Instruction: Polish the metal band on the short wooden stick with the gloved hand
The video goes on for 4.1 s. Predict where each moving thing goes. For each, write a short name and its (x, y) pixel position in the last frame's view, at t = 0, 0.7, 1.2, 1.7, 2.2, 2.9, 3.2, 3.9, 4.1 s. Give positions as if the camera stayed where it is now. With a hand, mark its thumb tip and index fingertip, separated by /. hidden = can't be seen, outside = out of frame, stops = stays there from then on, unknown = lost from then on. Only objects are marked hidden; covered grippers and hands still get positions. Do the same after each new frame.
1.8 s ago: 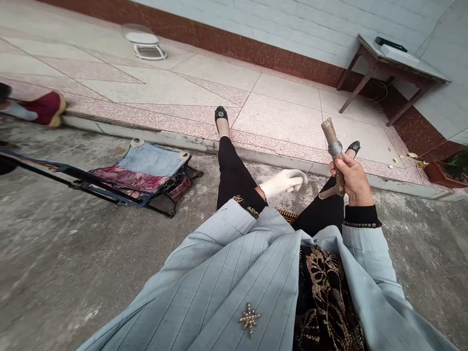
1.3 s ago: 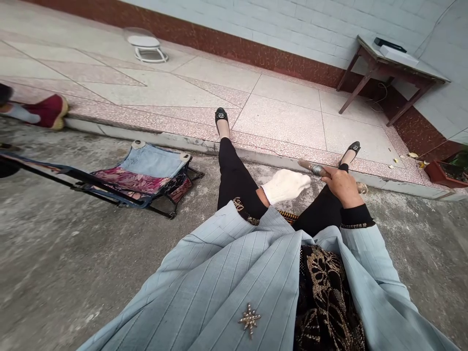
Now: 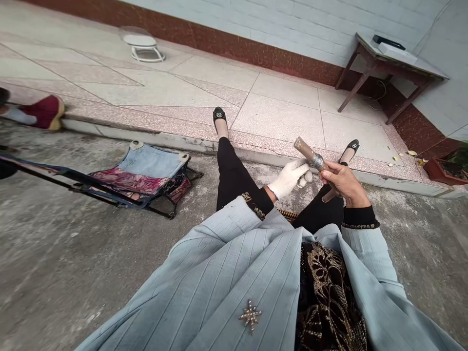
short wooden stick with metal band: (320, 165) (320, 163) (320, 176) (338, 165) (322, 175) (345, 160) (332, 162) (335, 172) (337, 165)
left hand: (312, 165)/(313, 169) (310, 168)/(311, 175) (307, 177)/(307, 178) (310, 178)/(312, 183) (312, 181)/(311, 182) (312, 185)/(312, 191) (313, 190)/(312, 195) (310, 181)/(311, 186) (310, 183)/(311, 190)
right hand: (320, 173)/(314, 163) (320, 171)/(316, 164) (323, 183)/(320, 175) (339, 178)/(332, 165) (325, 183)/(322, 175) (345, 168)/(341, 164) (332, 170)/(333, 159) (335, 183)/(327, 172) (337, 174)/(331, 169)

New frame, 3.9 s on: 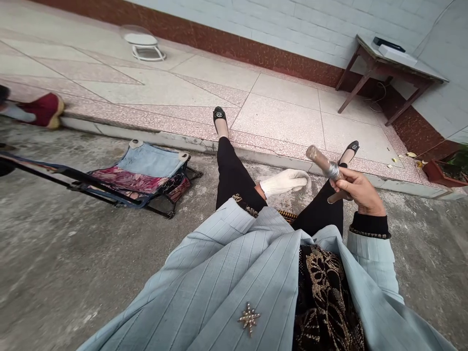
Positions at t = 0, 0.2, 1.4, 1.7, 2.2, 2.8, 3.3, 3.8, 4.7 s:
short wooden stick with metal band: (334, 174) (336, 166) (335, 163) (319, 191) (327, 169) (318, 192) (323, 167) (325, 174) (313, 195)
right hand: (335, 185)/(326, 173) (336, 176)/(331, 170) (334, 172)/(330, 165) (323, 196)/(319, 192) (329, 177)/(323, 167) (326, 202)/(313, 190) (327, 176)/(322, 172) (330, 185)/(317, 171) (321, 201)/(313, 194)

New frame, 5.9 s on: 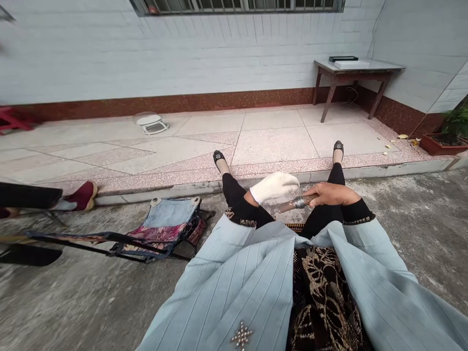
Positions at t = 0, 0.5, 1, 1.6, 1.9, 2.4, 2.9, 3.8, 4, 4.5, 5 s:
short wooden stick with metal band: hidden (313, 165) (316, 163) (310, 195) (315, 166) (313, 176) (314, 172) (310, 201) (309, 184) (315, 167) (313, 187)
left hand: (297, 189)/(298, 191) (300, 188)/(300, 194) (298, 187)/(301, 192) (299, 188)/(302, 190) (302, 194)/(306, 199) (301, 195)/(303, 197) (297, 189)/(300, 194) (300, 196)/(302, 197) (295, 190)/(298, 192) (300, 199)/(302, 204) (298, 194)/(299, 193)

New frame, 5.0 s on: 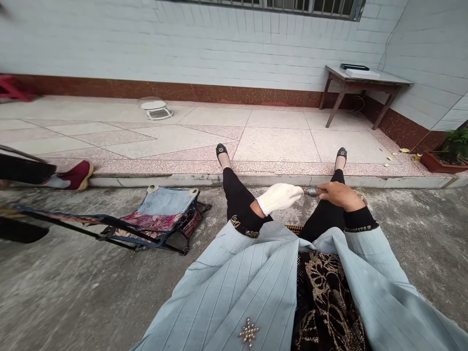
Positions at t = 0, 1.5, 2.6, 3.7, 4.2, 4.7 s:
short wooden stick with metal band: (315, 191) (312, 198) (308, 207) hidden (320, 171) (315, 200)
right hand: (321, 196)/(317, 192) (319, 203)/(307, 192) (318, 211)/(307, 206) unknown

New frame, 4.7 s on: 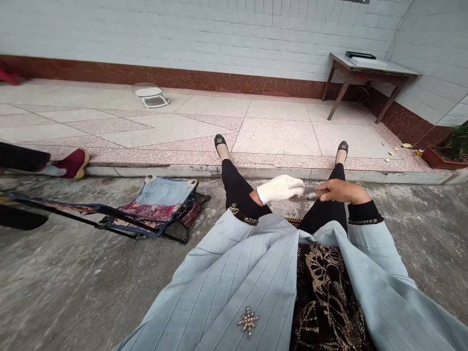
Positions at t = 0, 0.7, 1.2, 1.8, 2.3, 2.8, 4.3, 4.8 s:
short wooden stick with metal band: (314, 194) (322, 167) (314, 192) (327, 165) (313, 194) (325, 168) (316, 178) (313, 192)
right hand: (321, 197)/(313, 193) (323, 175)/(319, 168) (322, 197)/(315, 192) (327, 171)/(322, 168) (321, 198)/(312, 192) (327, 175)/(320, 169) (321, 183)/(317, 175) (322, 200)/(309, 188)

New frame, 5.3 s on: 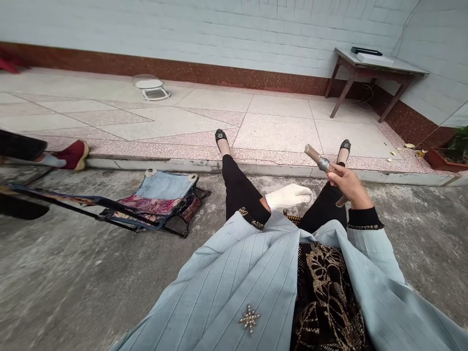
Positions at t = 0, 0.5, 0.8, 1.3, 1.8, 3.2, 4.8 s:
short wooden stick with metal band: (326, 167) (315, 199) (319, 185) (318, 178) (313, 201) (319, 179) (315, 202)
left hand: (311, 199)/(310, 204) (303, 188)/(304, 190) (303, 186)/(303, 191) (307, 196)/(305, 200) (304, 191)/(304, 195) (308, 174)/(304, 179) (308, 190)/(308, 192)
right hand: (327, 174)/(324, 166) (322, 202)/(313, 197) (324, 192)/(312, 181) (323, 185)/(318, 176) (322, 207)/(312, 201) (324, 187)/(311, 179) (326, 205)/(314, 199)

